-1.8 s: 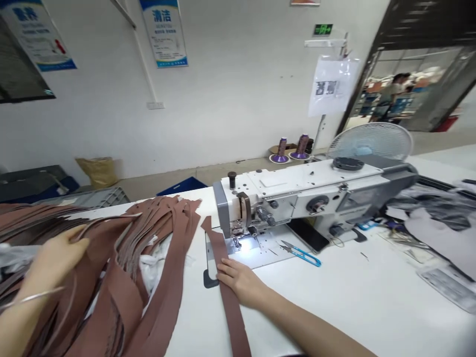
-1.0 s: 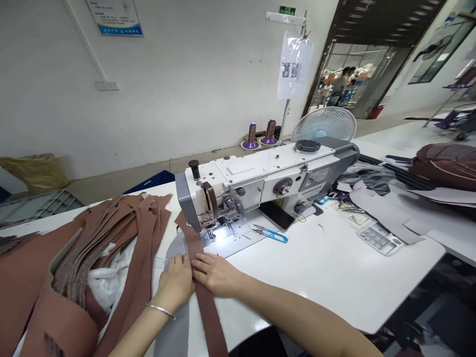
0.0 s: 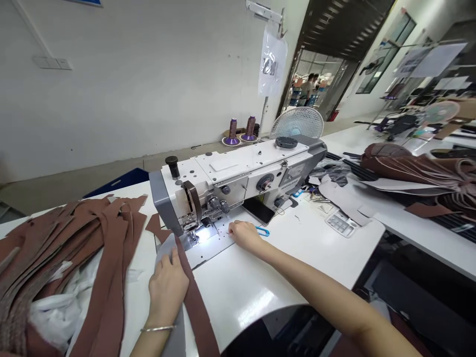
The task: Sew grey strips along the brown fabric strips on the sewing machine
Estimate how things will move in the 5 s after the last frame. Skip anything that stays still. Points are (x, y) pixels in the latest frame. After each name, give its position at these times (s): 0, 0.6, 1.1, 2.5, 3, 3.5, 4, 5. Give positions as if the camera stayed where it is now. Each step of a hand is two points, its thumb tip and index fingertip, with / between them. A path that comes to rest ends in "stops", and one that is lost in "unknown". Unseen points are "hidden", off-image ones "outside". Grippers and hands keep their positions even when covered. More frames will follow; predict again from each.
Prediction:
brown fabric strip: (193, 296) (195, 299) (194, 301) (213, 304) (214, 304) (216, 308) (220, 314) (218, 316)
grey fabric strip: (173, 322) (174, 344) (170, 342) (189, 318) (192, 314) (198, 318) (202, 321) (202, 321)
left hand: (173, 265)/(173, 249) (171, 269)/(174, 249) (171, 270)/(174, 246) (191, 270)/(192, 245) (193, 269)/(194, 244) (195, 268)/(197, 249) (197, 267)/(202, 256) (196, 265)/(201, 253)
right hand: (234, 234)/(233, 234) (261, 332)/(252, 334) (298, 341)/(291, 349) (205, 281)/(201, 275) (206, 279)/(201, 275) (206, 279)/(201, 273) (206, 282)/(202, 276) (204, 280)/(202, 278)

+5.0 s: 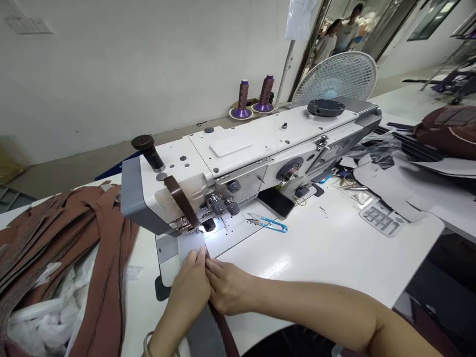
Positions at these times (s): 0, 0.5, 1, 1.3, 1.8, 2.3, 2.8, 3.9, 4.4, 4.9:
brown fabric strip: (223, 329) (220, 330) (214, 327) (210, 328) (204, 324) (199, 294) (205, 263) (202, 251) (203, 260) hidden
grey fabric strip: (205, 335) (201, 336) (196, 333) (190, 247) (188, 246) (188, 244) (189, 244) (196, 239) (192, 240) (197, 238)
left hand: (197, 267)/(204, 250) (199, 268)/(203, 250) (197, 268)/(201, 248) (196, 268)/(202, 249) (196, 267)/(202, 247) (190, 266)/(198, 247) (198, 267)/(201, 254) (195, 252)/(201, 246) (196, 256)/(203, 260) (195, 251)/(202, 251)
right hand: (207, 286)/(205, 282) (207, 288)/(204, 283) (206, 289)/(204, 283) (207, 293)/(204, 285) (206, 295)/(202, 287) (197, 304)/(195, 287) (195, 305)/(193, 294) (197, 277)/(193, 265) (204, 284)/(200, 275) (203, 271)/(197, 260)

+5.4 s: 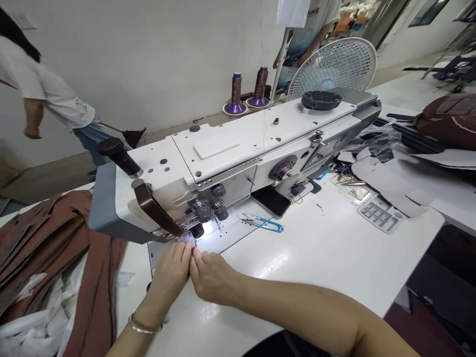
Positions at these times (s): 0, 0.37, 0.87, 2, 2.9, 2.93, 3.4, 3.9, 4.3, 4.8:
grey fabric strip: (187, 241) (186, 240) (188, 240) (106, 188) (142, 206) (141, 207) outside outside outside outside
left hand: (188, 252)/(193, 244) (188, 254)/(194, 249) (188, 257)/(194, 247) (180, 242)/(187, 239) (190, 242)/(186, 247) (189, 243)/(186, 248) outside outside (138, 240)/(135, 250) (164, 301)/(162, 302)

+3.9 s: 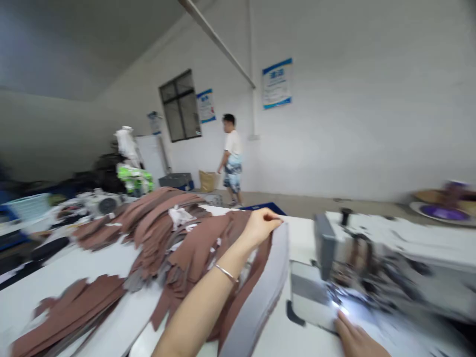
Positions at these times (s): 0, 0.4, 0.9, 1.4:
brown fabric strip: (251, 278) (279, 347) (280, 339) (288, 343)
grey fabric strip: (264, 293) outside outside outside
left hand: (278, 221)/(277, 220) (294, 260)/(290, 265) (312, 316)/(305, 316) (294, 302)/(296, 290)
right hand: (342, 335)/(326, 317) (297, 349)/(287, 327) (299, 331)/(302, 341) (306, 329)/(304, 327)

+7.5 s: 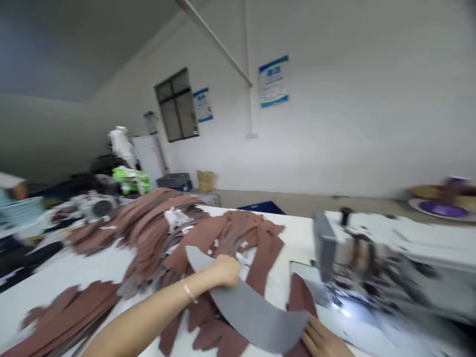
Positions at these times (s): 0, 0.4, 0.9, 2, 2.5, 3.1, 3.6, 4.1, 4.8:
brown fabric strip: (301, 302) (313, 321) outside (315, 286) (320, 314) outside outside outside outside
grey fabric strip: (249, 312) (231, 287) (237, 277) (249, 317) (255, 317) (265, 316) (281, 313) stops
left hand: (231, 278)/(235, 280) (298, 348)/(314, 331) (308, 302)/(318, 298) (336, 316)/(326, 312) unknown
right hand: (307, 338)/(295, 329) (312, 346)/(310, 341) (320, 342)/(307, 328) unknown

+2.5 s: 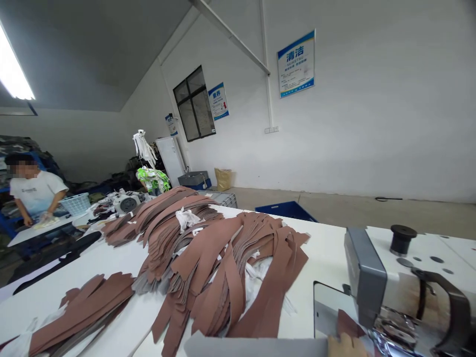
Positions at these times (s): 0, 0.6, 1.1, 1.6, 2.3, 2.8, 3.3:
grey fabric strip: (266, 348) (277, 354) (299, 355) (296, 352) (297, 351) (302, 356) (305, 354)

